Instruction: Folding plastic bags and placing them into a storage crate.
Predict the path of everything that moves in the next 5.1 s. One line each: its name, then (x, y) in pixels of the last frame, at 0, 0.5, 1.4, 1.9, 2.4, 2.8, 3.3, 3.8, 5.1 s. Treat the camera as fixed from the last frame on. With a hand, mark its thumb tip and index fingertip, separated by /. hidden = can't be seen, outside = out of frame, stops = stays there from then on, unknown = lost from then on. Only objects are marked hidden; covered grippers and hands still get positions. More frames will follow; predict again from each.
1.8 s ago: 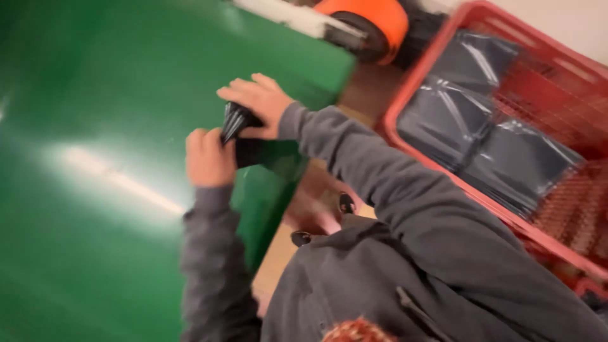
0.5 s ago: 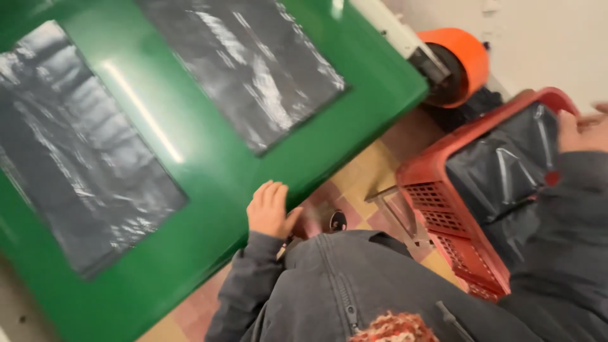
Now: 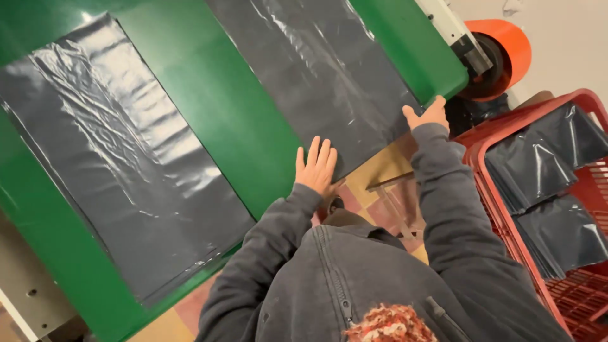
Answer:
black plastic bag: (318, 71) (306, 103) (277, 56) (279, 74) (289, 78) (312, 86) (328, 97) (302, 106) (302, 106)
black plastic bag: (123, 161) (123, 161) (123, 161) (123, 161) (123, 161) (123, 161) (123, 161) (124, 166) (187, 128)
left hand: (342, 179)/(333, 148) (312, 189)/(312, 181) (219, 22)/(202, 19) (197, 84)/(236, 74) (267, 131)/(266, 118) (311, 115)/(307, 123) (300, 82)/(289, 90) (228, 229)/(187, 202) (49, 130)/(36, 129)
right hand: (403, 109)/(439, 96) (460, 121)/(439, 116) (297, 8)/outside (338, 62)/(328, 56) (342, 88)/(331, 73) (319, 144)/(299, 136) (353, 114)/(349, 108) (254, 181)/(243, 160) (184, 93)/(179, 74)

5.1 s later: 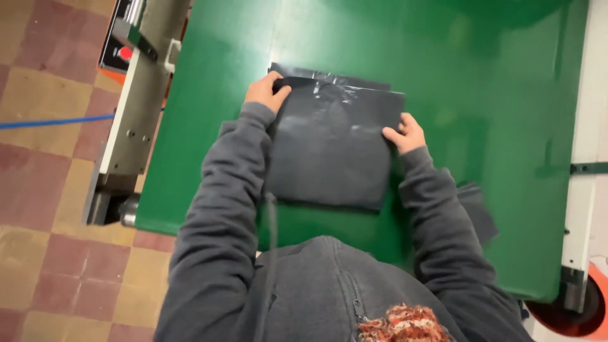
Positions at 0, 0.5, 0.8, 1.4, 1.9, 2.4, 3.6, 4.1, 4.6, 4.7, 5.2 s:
black plastic bag: (477, 214) (477, 214) (477, 214) (477, 214) (477, 214) (477, 214) outside outside hidden hidden hidden
black plastic bag: (333, 143) (325, 140) (323, 139) (327, 156) (337, 174) (378, 187) (513, 258) outside outside outside outside
left hand: (291, 88)/(283, 80) (317, 94)/(306, 73) (288, 99)/(313, 116) (289, 190)/(293, 178) (320, 145)/(328, 164) (402, 199)/(396, 187) outside outside outside outside (447, 283)/(464, 260)
right hand: (385, 130)/(392, 115) (374, 105)/(384, 87) (377, 111)/(380, 95) (340, 199)/(334, 175) (359, 201)/(355, 195) (414, 210)/(427, 199) outside outside outside outside (520, 247)/(534, 234)

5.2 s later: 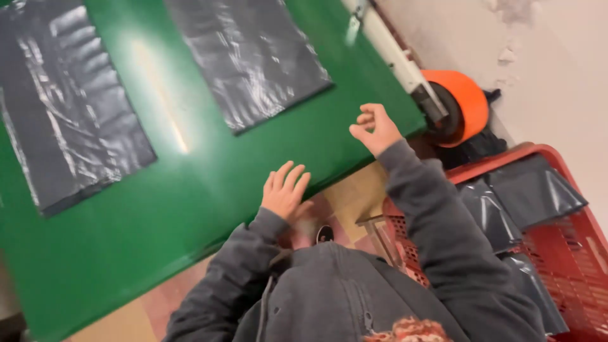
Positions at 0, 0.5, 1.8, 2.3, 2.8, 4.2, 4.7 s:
black plastic bag: (249, 52) (257, 88) (231, 89) (227, 103) (256, 111) (292, 126) (289, 116)
black plastic bag: (68, 105) (68, 105) (68, 105) (68, 105) (68, 105) (68, 105) (8, 214)
left hand: (310, 203)/(306, 174) (269, 195)/(264, 163) (149, 54)/(142, 55) (176, 80)/(214, 80) (190, 122)/(196, 114) (237, 127)/(224, 129) (162, 262)/(120, 240)
right hand: (354, 129)/(363, 108) (338, 134)/(366, 124) (250, 33)/outside (254, 53)/(250, 47) (311, 114)/(299, 104) (325, 132)/(329, 123) (147, 213)/(134, 205)

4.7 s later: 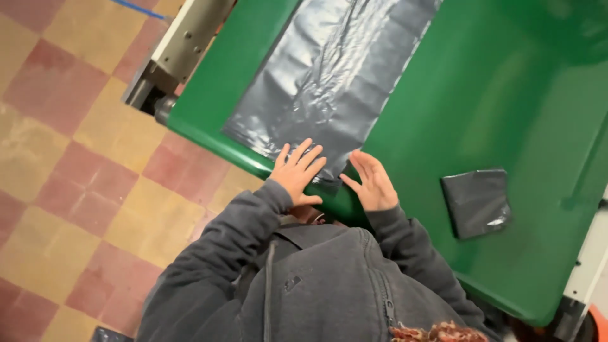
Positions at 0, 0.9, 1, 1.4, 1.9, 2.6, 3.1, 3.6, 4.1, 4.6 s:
black plastic bag: (477, 202) (477, 202) (477, 202) (477, 202) (477, 202) (477, 202) (477, 202) (477, 202) (467, 219) (512, 297)
black plastic bag: (333, 81) (350, 130) (354, 128) (345, 122) (357, 104) (365, 138) (379, 155) (466, 213) (472, 216) (501, 288)
left hand: (319, 200)/(321, 157) (301, 117)/(302, 110) (329, 70)/(325, 65) (337, 36)/(331, 28) (324, 41)/(348, 72) (322, 162)/(319, 156) (381, 134)/(363, 131) (477, 196)/(468, 182) (486, 200)/(482, 181) (526, 291)/(564, 305)
right hand: (377, 175)/(362, 153) (402, 181)/(406, 167) (416, 145)/(421, 129) (407, 90)/(432, 69) (415, 90)/(421, 79) (339, 169)/(348, 140) (394, 173)/(388, 163) (477, 221)/(495, 225) (490, 226)/(518, 234) (528, 316)/(570, 301)

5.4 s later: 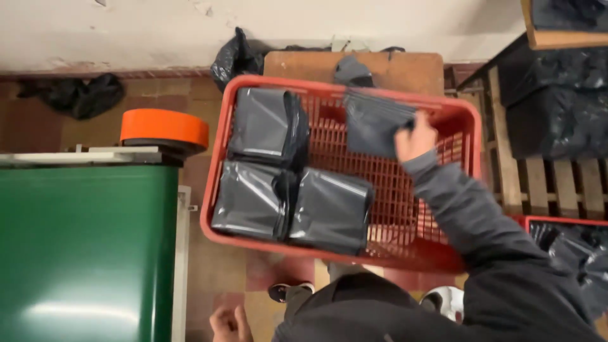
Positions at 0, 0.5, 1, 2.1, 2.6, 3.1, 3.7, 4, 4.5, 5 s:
black plastic bag: (380, 126) (336, 151) hidden hidden hidden hidden hidden hidden hidden hidden
black plastic bag: (380, 122) (334, 148) hidden hidden hidden hidden hidden hidden hidden hidden
black plastic bag: hidden hidden outside outside outside outside outside outside (74, 324) (128, 290)
left hand: (238, 305)/(228, 308) (238, 314)/(236, 332) (194, 322)/(200, 332) (117, 339)/outside outside outside outside outside outside (101, 317)/(106, 327)
right hand: (402, 125)/(410, 109) (347, 151)/(357, 137) unknown

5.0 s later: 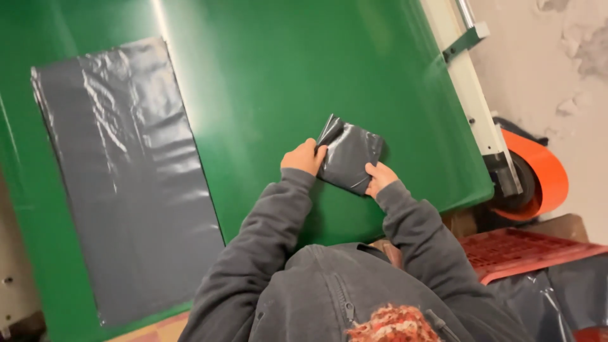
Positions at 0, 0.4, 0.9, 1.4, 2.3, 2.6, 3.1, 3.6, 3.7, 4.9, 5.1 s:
black plastic bag: (125, 181) (125, 181) (73, 274) (67, 288) (108, 246) (150, 196) (123, 188) (117, 226) (112, 233) (324, 185) (368, 154)
left hand: (327, 146)/(313, 151) (291, 198)/(269, 184) (208, 286)/(177, 267) (198, 290)/(184, 283) (87, 234)/(81, 226) (109, 153)/(102, 150) (122, 167)/(135, 164) (94, 219)/(99, 199) (129, 242)/(96, 221) (295, 175)/(282, 170) (343, 140)/(325, 136)
right hand: (368, 163)/(360, 159) (372, 164)/(385, 155) (220, 293)/(189, 263) (224, 263)/(217, 242) (242, 180)/(242, 174) (219, 129)/(221, 119) (200, 134)/(199, 119) (224, 213)/(213, 209) (226, 219)/(211, 210) (332, 175)/(353, 163) (376, 147)/(397, 136)

